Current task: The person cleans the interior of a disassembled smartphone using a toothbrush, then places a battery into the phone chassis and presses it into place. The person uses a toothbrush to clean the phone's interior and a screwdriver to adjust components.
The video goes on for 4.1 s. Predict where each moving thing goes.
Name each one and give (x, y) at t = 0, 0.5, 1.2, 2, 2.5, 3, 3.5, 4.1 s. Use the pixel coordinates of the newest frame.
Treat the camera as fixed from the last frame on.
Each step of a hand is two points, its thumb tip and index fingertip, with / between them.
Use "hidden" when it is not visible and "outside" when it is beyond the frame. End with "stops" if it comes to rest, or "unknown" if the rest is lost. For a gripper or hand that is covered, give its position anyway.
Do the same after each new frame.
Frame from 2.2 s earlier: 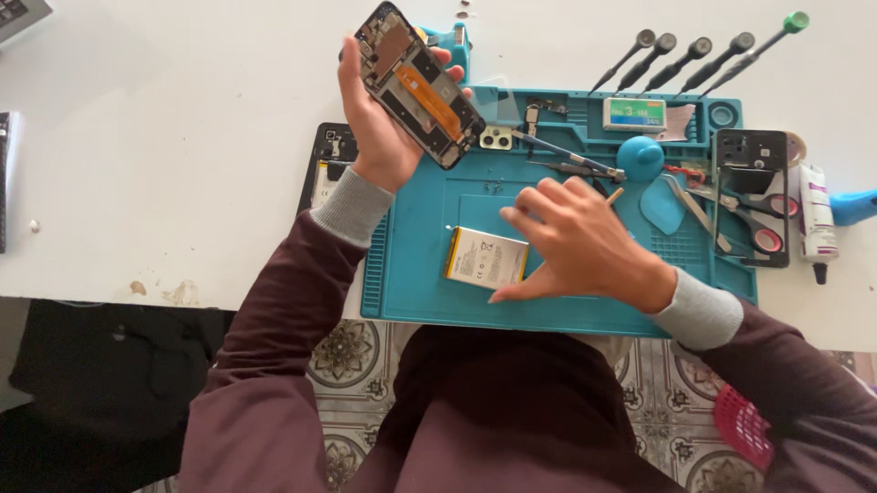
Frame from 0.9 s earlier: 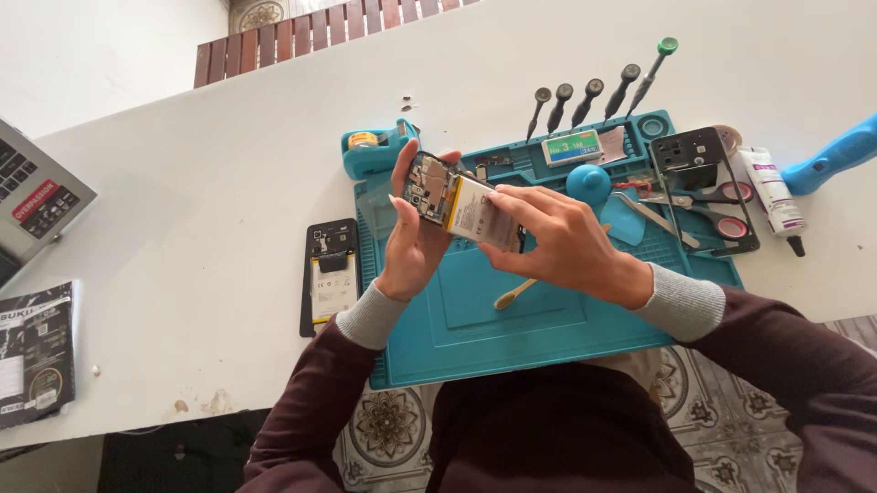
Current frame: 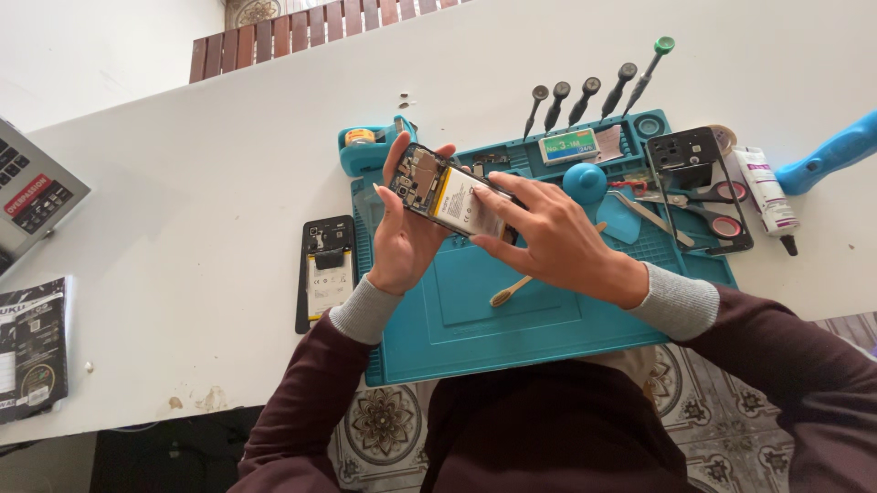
open smartphone chassis: (449, 194) (447, 196) (446, 195) (454, 223) (455, 220) (449, 214) (465, 205) (466, 240)
white battery with yellow edges: (467, 204) (462, 206) (458, 205) (463, 236) (465, 234) (464, 230) (483, 215) (483, 241)
left hand: (376, 186)/(403, 137) (436, 198)/(403, 132) (438, 197)/(432, 175) (450, 208)/(445, 190) (454, 216)/(445, 187) (447, 213)/(441, 174) (448, 238)/(417, 162) (448, 240)/(434, 220)
right hand: (478, 242)/(480, 188) (471, 259)/(469, 185) (487, 217)/(490, 213) (474, 234)/(457, 189) (473, 234)/(457, 186) (469, 243)/(459, 178) (500, 257)/(459, 171) (512, 277)/(450, 218)

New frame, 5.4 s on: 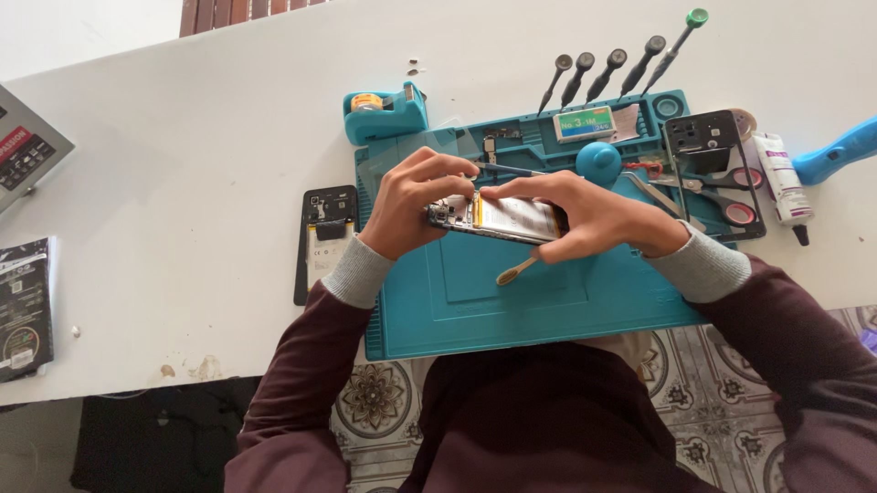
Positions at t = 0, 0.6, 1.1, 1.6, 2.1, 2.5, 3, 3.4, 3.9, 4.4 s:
open smartphone chassis: (495, 216) (491, 212) (488, 185) (459, 162) (413, 157) (420, 160) (435, 188) (438, 196) (418, 188) (413, 175)
white battery with yellow edges: (514, 216) (511, 214) (507, 195) (462, 181) (415, 175) (430, 176) (445, 202) (445, 210) (430, 204) (427, 190)
wooden toothbrush: (541, 255) (541, 255) (541, 255) (541, 255) (541, 255) (541, 255) (561, 260) (548, 260) (494, 253) (506, 214)
left hand: (474, 219)/(470, 198) (470, 196)/(465, 179) (465, 184)/(430, 124) (461, 158)/(457, 142) (379, 128)/(420, 135) (412, 145)/(418, 123) (435, 191)/(456, 153) (440, 214)/(461, 161) (417, 202)/(434, 157) (409, 188)/(428, 150)
right hand: (545, 254)/(480, 195) (531, 255)/(482, 173) (512, 240)/(496, 143) (509, 223)/(496, 142) (526, 193)/(522, 188) (520, 244)/(535, 222) (548, 267)/(541, 255) (538, 267)/(535, 253) (506, 246)/(499, 238) (509, 222)/(534, 216)

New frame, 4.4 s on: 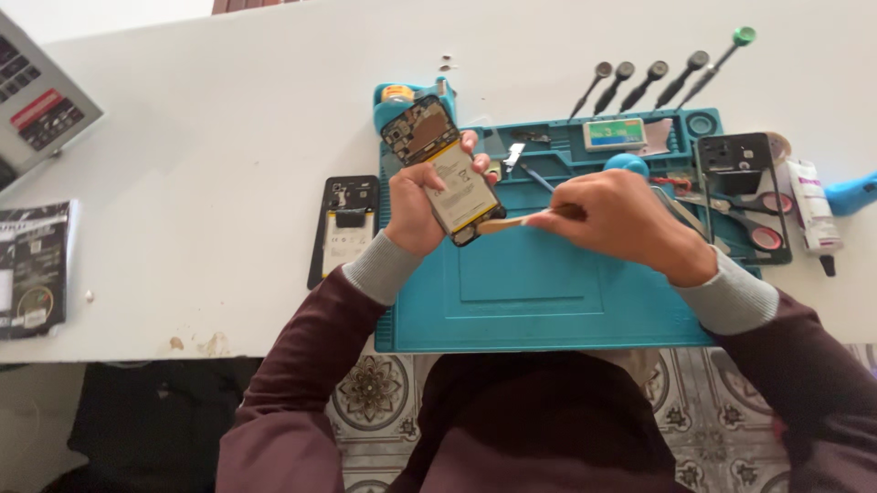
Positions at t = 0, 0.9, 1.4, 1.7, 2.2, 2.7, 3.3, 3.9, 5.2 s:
open smartphone chassis: (443, 171) (427, 148) (433, 150) (448, 145) (433, 145) (438, 152) (437, 153) (460, 163) (415, 143)
white battery with yellow edges: (455, 188) (439, 161) (444, 156) (459, 155) (445, 155) (451, 165) (450, 166) (465, 177) (426, 159)
wooden toothbrush: (540, 218) (547, 194) (540, 189) (523, 212) (522, 201) (534, 214) (542, 198) (529, 219) (531, 202)
left hand: (438, 184)/(460, 148) (408, 132)/(426, 103) (444, 153)/(448, 119) (454, 153)/(457, 113) (450, 154)/(455, 113) (424, 148)/(463, 124) (426, 148)/(469, 127) (445, 150)/(495, 149) (421, 146)/(452, 125)
right hand: (534, 227)/(559, 223) (554, 198)/(543, 192) (547, 199)/(527, 173) (534, 228)/(506, 197) (541, 217)/(514, 185) (534, 225)/(504, 198) (550, 205)/(538, 190) (542, 209)/(552, 211) (545, 204)/(558, 204)

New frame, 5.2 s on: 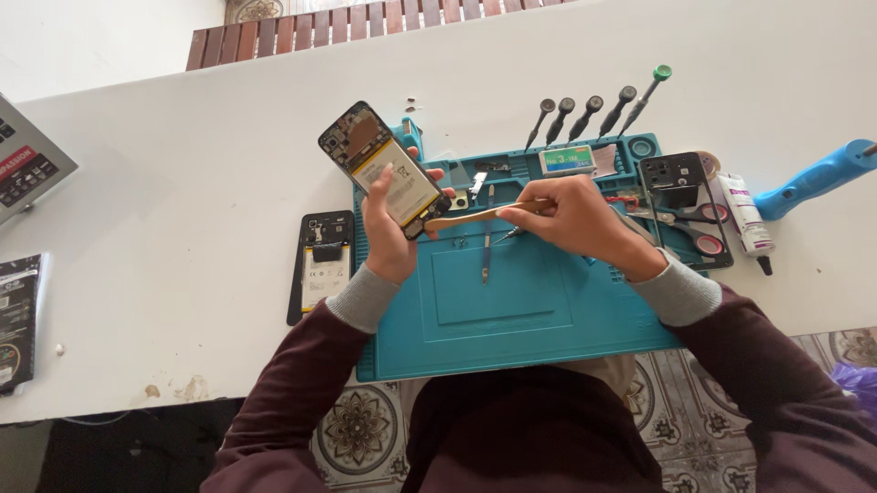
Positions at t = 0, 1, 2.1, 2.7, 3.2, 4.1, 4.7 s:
open smartphone chassis: (384, 170) (411, 174) (410, 168) (413, 171) (416, 174) (418, 170) (442, 181)
white battery with yellow edges: (395, 183) (421, 190) (419, 182) (420, 186) (422, 188) (425, 185) (446, 196)
left hand: (389, 172)/(417, 153) (406, 179)/(441, 166) (400, 171)/(444, 159) (399, 171)/(447, 162) (396, 167)/(448, 163) (406, 167)/(450, 162) (431, 183)/(468, 177)
right hand: (505, 217)/(517, 217) (508, 223)/(523, 223) (512, 217)/(525, 217) (510, 221)/(526, 222) (502, 221)/(517, 222) (509, 221)/(535, 218) (507, 229)/(541, 228)

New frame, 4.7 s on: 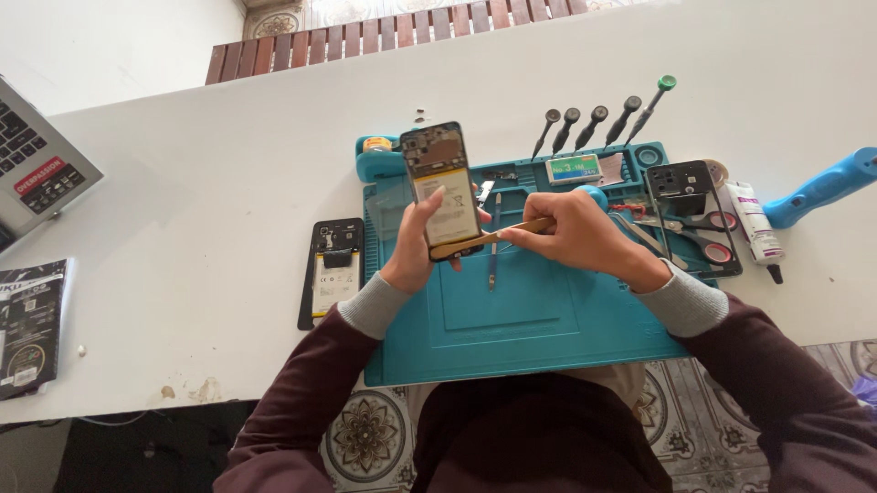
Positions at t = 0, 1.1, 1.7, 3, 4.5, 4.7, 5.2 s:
open smartphone chassis: (443, 192) (427, 182) (401, 174) (425, 182) (444, 190) (405, 174) (405, 170)
white battery with yellow edges: (447, 205) (434, 199) (411, 189) (431, 200) (446, 206) (410, 188) (410, 185)
wooden toothbrush: (493, 237) (486, 233) (486, 226) (485, 231) (487, 231) (487, 221) (487, 220)
left hand: (432, 194)/(469, 188) (421, 190)/(457, 182) (400, 181)/(439, 172) (430, 191)/(454, 187) (440, 193)/(466, 195) (402, 174)/(441, 174) (398, 169)/(441, 171)

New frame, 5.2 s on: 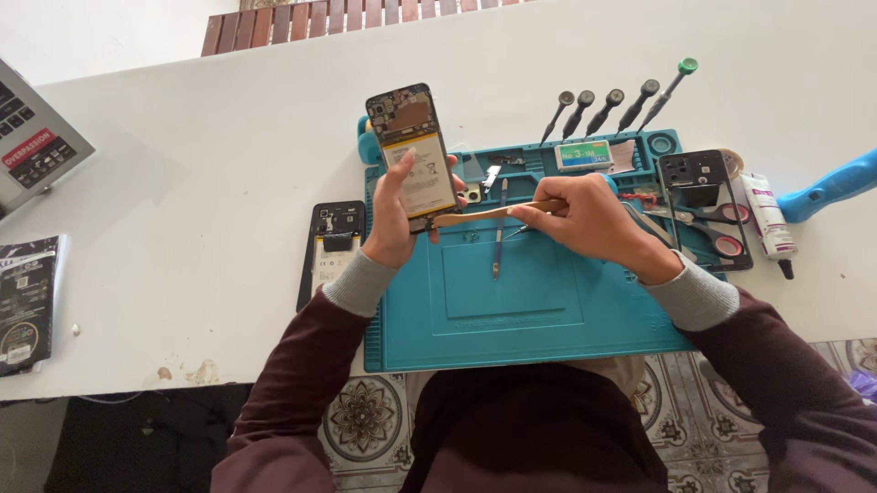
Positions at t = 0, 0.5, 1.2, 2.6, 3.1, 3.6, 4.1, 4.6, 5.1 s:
open smartphone chassis: (414, 157) (414, 160) (442, 179) (453, 184) (481, 204) stops
white battery with yellow edges: (419, 174) (420, 176) (447, 195) (454, 200) (474, 226) stops
wooden toothbrush: (499, 212) (499, 214) (493, 233) (498, 225) (515, 192) (514, 182) (518, 179) (517, 179) (530, 159)
left hand: (408, 157)/(452, 160) (409, 161)/(454, 162) (433, 179)/(468, 175) (426, 178)/(476, 185) (443, 195)/(495, 202) stops
right hand: (516, 215)/(541, 222) (516, 218)/(541, 224) (508, 233)/(538, 236) (515, 224)/(540, 227) (532, 191)/(554, 205) (537, 183)/(558, 203) (539, 182)/(568, 205) (541, 179)/(578, 206) (552, 166)/(583, 196)

